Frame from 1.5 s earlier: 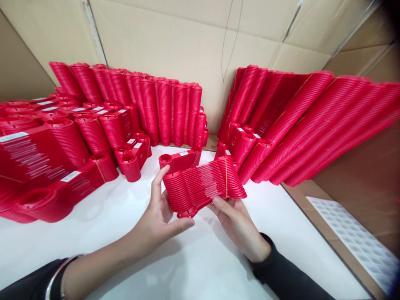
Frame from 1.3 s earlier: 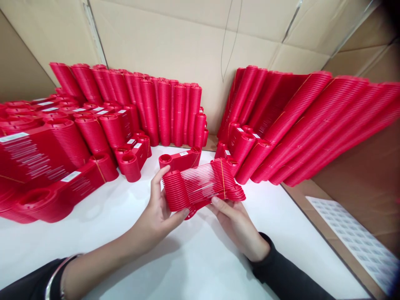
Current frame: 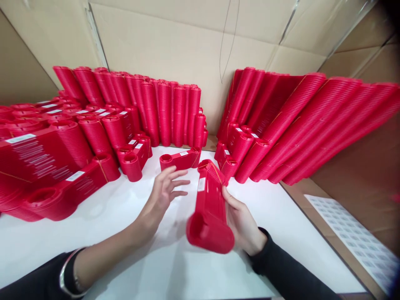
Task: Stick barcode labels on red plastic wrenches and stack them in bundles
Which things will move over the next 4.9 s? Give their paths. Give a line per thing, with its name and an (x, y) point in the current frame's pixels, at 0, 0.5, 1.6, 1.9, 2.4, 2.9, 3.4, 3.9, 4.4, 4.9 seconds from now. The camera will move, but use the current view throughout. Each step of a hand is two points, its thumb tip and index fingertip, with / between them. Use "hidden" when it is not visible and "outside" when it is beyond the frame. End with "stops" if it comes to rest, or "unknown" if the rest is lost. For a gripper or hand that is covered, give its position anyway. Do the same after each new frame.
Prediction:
rubber-banded bundle of red plastic wrenches: (210, 208) (215, 217) (197, 191) (197, 192) (195, 186) (195, 185) (196, 186) (193, 179) (193, 177) (192, 176)
left hand: (167, 190)/(177, 170) (191, 200)/(191, 185) (175, 181)/(170, 168) (175, 182)/(171, 169) (172, 180)/(168, 167) unknown
right hand: (221, 184)/(207, 186) (222, 189)/(200, 194) (222, 189)/(218, 175) (222, 189)/(219, 175) (209, 205)/(211, 187) (198, 212)/(188, 205) (187, 204)/(186, 207) (190, 216)/(186, 219) (178, 230)/(168, 234) (177, 232)/(168, 207)

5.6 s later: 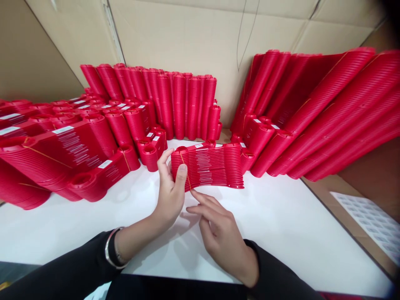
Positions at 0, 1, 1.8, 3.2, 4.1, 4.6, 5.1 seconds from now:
rubber-banded bundle of red plastic wrenches: (208, 167) (207, 171) (209, 175) (208, 169) (218, 164) (213, 170) (217, 173)
left hand: (183, 165)/(174, 150) (185, 165)/(179, 154) (187, 165)/(183, 156) (180, 162)/(176, 149) (206, 181)/(186, 150) (202, 174)/(185, 153) unknown
right hand: (205, 215)/(186, 213) (203, 193)/(200, 189) (205, 197)/(196, 200) (235, 189)/(240, 159) (239, 168)/(237, 157) (236, 175)/(234, 160) (240, 173)/(236, 164)

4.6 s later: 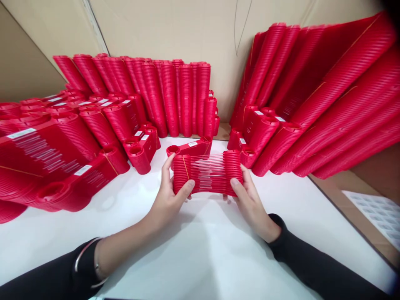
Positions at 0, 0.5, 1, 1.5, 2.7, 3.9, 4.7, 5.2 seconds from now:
rubber-banded bundle of red plastic wrenches: (208, 173) (212, 176) (224, 172) (223, 174) (223, 195) (209, 203) (209, 207) (212, 200)
right hand: (234, 178)/(232, 160) (238, 177)/(234, 165) (250, 179)/(250, 161) (248, 178)/(246, 163) (231, 208)/(235, 173) (226, 221)/(219, 204) (238, 260)/(222, 185) (234, 214)/(229, 176)

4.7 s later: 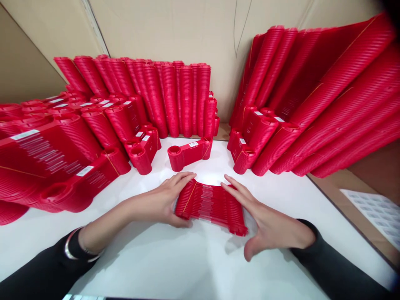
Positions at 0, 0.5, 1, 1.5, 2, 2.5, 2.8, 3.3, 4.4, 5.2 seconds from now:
rubber-banded bundle of red plastic wrenches: (211, 206) (213, 199) (214, 199) (215, 199) (214, 198) (213, 199) (213, 199) (213, 199) (216, 194) (209, 194)
left hand: (189, 228)/(196, 174) (191, 205)/(191, 171) (194, 194)/(194, 175) (193, 196)/(194, 174) (193, 199)/(196, 175) (190, 219)/(203, 195) (189, 217)/(202, 196) (189, 217)/(205, 197) (203, 216)/(203, 186) (203, 217)/(202, 185)
right hand: (239, 258)/(223, 184) (235, 212)/(229, 176) (237, 201)/(228, 180) (238, 204)/(229, 177) (237, 208)/(229, 176) (235, 220)/(230, 175) (234, 220)/(229, 176) (235, 220)/(228, 176) (239, 208)/(220, 188) (214, 213)/(208, 191)

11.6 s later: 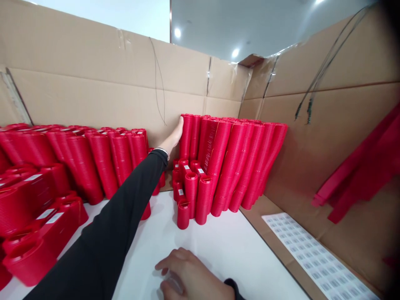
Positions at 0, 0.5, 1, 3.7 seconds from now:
left hand: (182, 118)/(189, 119) (194, 154)/(181, 126) unknown

